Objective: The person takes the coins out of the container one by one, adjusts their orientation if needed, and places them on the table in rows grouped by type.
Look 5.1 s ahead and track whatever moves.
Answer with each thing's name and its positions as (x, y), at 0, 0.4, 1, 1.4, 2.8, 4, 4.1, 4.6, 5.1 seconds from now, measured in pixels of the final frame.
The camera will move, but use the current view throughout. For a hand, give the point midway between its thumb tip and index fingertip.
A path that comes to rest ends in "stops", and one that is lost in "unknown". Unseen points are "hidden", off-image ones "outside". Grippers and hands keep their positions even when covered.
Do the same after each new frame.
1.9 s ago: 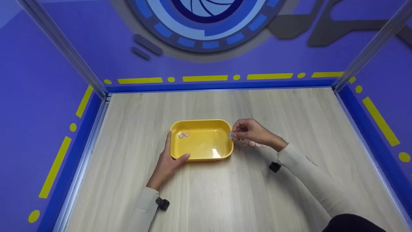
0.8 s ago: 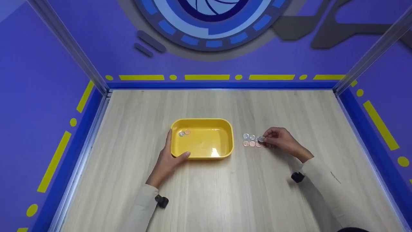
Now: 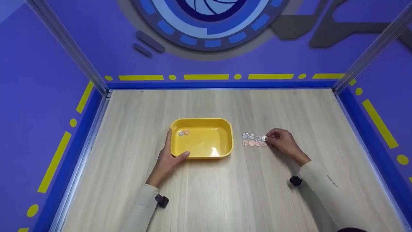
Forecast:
right hand: (268, 141) (268, 141) (267, 140) (259, 136) (221, 126) (200, 133) (198, 134) (193, 136) (191, 136)

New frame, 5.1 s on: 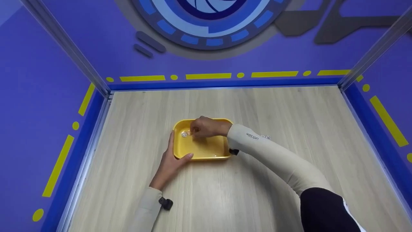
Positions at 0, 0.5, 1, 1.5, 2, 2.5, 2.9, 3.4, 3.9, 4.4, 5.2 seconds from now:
copper coin: (189, 133) (189, 133) (189, 140) (189, 141) (191, 141) (197, 140) (204, 138) (210, 138) (217, 136) (226, 133) (248, 135)
right hand: (194, 137) (194, 140) (193, 143) (191, 143) (193, 143) (199, 141) (207, 140) (213, 140) (220, 140) (229, 136) (251, 137)

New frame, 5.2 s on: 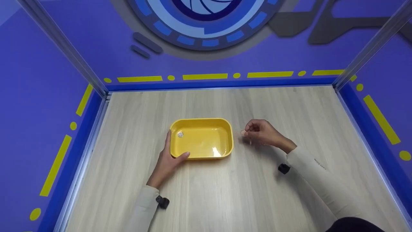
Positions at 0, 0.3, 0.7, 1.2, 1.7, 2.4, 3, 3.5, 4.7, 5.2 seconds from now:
copper coin: (244, 133) (251, 136) (260, 137) (268, 140) (271, 143) hidden hidden hidden (271, 143) (271, 143)
right hand: (247, 136) (254, 138) (263, 139) (271, 143) (274, 145) (266, 141) (230, 129) (212, 129) (188, 139) (183, 139)

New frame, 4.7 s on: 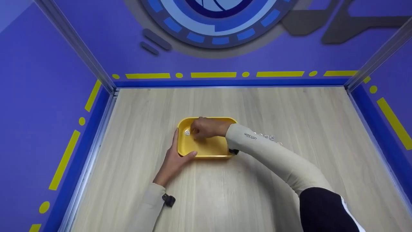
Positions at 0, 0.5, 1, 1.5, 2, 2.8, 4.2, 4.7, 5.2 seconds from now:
silver coin: (187, 133) (188, 134) (191, 141) (193, 141) (197, 137) (214, 134) (254, 131) (270, 133) (279, 136)
right hand: (195, 138) (190, 138) (193, 143) (195, 143) (199, 139) (216, 137) (256, 132) (272, 134) (280, 137)

